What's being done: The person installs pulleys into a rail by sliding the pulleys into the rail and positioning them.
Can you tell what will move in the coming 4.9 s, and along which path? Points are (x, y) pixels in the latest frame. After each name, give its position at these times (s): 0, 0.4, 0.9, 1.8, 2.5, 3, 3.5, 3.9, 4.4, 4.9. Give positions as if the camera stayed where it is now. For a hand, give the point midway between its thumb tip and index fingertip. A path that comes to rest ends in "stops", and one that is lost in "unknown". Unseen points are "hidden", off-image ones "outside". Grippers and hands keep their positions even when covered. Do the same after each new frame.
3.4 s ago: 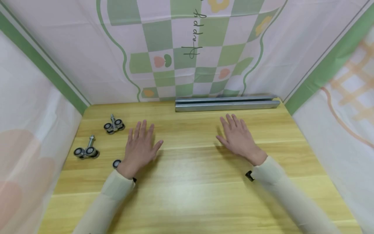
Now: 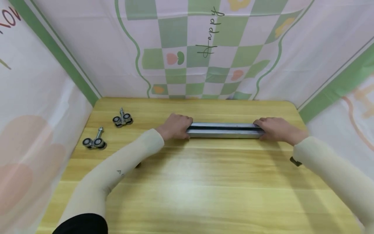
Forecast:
metal channel rail: (226, 131) (221, 139) (218, 144) stops
left hand: (196, 132) (190, 141) (185, 147) (184, 147) (184, 147) (185, 140) (153, 135) (147, 143) stops
right hand: (265, 132) (260, 141) (257, 144) (256, 148) (256, 150) (256, 149) (258, 150) (267, 150) (272, 151) (274, 152)

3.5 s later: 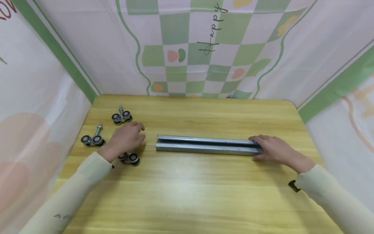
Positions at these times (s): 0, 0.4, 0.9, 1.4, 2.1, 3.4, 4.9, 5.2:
four-wheel pulley with bolt: (130, 157) (129, 156) (130, 156) (129, 157) (128, 159) (135, 150) (134, 153) (137, 151)
left hand: (153, 133) (147, 141) (147, 144) (148, 144) (145, 143) (145, 145) (139, 151) (143, 148)
right hand: (258, 149) (267, 149) (272, 150) stops

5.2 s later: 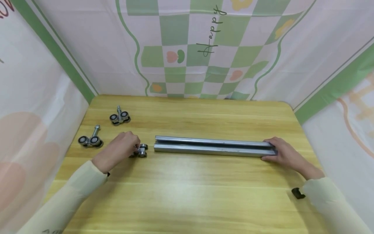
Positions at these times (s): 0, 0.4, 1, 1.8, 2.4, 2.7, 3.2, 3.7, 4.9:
four-wheel pulley with bolt: (139, 150) (145, 145) (150, 143) (155, 143) (162, 143) (167, 142) (176, 143) (184, 143) (207, 144)
left hand: (142, 149) (147, 143) (154, 141) (160, 140) (167, 139) (172, 138) (181, 138) (189, 139) (214, 140)

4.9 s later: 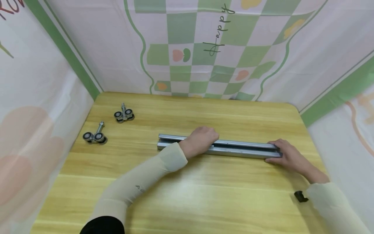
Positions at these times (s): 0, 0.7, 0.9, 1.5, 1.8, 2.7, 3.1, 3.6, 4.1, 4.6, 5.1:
four-wheel pulley with bolt: (211, 144) (218, 145) (219, 145) (223, 146) (226, 146) (224, 144) stops
left hand: (218, 141) (225, 141) (227, 141) (231, 141) (234, 142) (229, 141) (204, 139) (182, 140) (177, 142) stops
right hand: (275, 153) (274, 152) (274, 153) (274, 153) (274, 153) (274, 153) (274, 153) (270, 149) (249, 142) (229, 143) (227, 146)

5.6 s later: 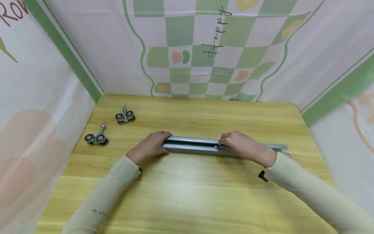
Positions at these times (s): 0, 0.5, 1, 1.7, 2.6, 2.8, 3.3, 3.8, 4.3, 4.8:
four-wheel pulley with bolt: (221, 146) (222, 145) (222, 145) (230, 146) (248, 147) (252, 148) (261, 148) (270, 149) (277, 149) (279, 150)
right hand: (228, 147) (231, 147) (232, 147) (240, 148) (259, 147) (265, 147) (273, 149) (280, 151) (285, 151) (287, 151)

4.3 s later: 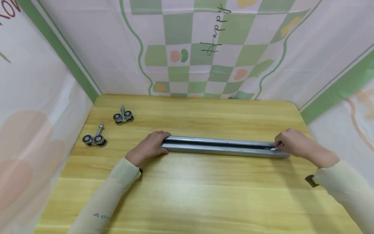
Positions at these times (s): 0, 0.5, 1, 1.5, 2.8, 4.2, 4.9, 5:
left hand: (178, 144) (178, 144) (178, 144) (178, 144) (132, 122) (112, 128) stops

